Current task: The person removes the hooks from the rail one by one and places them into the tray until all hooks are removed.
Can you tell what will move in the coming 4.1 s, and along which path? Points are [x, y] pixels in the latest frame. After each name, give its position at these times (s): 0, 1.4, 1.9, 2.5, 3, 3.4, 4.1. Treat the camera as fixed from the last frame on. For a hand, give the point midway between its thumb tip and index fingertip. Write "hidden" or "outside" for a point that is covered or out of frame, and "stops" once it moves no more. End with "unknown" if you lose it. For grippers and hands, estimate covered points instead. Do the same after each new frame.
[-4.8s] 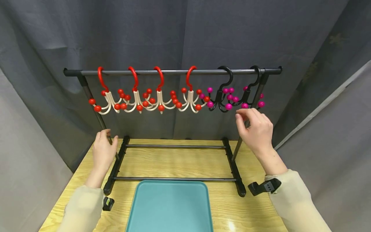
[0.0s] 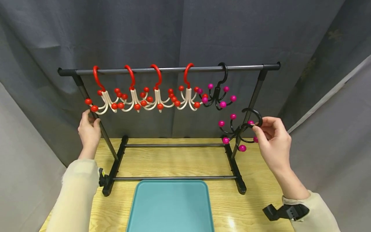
black hook with pink beads: [239, 130] [201, 187] [199, 188] [200, 191] stops
right hand: [260, 124] [211, 176] [210, 179] [218, 159] [229, 109] [231, 83] [230, 74]

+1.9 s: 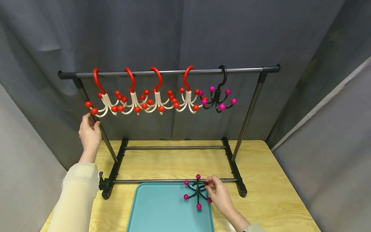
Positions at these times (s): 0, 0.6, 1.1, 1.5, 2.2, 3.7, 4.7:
black hook with pink beads: [217, 94] [217, 94] [217, 94] [217, 94] [219, 94] [204, 135] [181, 178]
right hand: [210, 182] [218, 161] [229, 111] [230, 85] [229, 76] [216, 125] [190, 169]

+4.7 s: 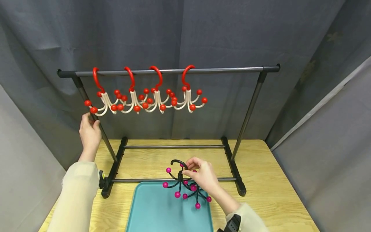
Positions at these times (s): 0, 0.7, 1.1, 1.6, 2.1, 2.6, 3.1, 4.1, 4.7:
black hook with pink beads: [180, 177] [180, 191] [177, 190] [179, 193] stops
right hand: [189, 169] [186, 180] [184, 181] [185, 184] [189, 185] [190, 185] [188, 178] [200, 103] [188, 83]

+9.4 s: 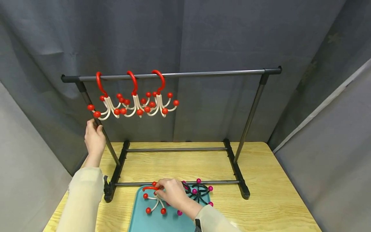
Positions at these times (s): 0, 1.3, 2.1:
left hand: [105, 122] [105, 122] [91, 93]
right hand: [162, 188] [214, 143] [260, 110]

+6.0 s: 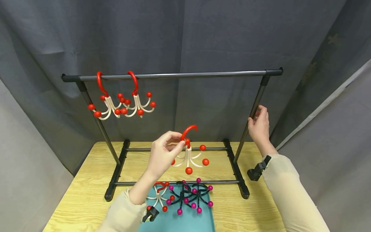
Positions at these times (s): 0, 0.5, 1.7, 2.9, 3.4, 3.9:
red and white hook: [188, 153] [193, 175] [197, 214] [196, 218] stops
left hand: [190, 140] [197, 162] [201, 205] [196, 212] [181, 169] [158, 122]

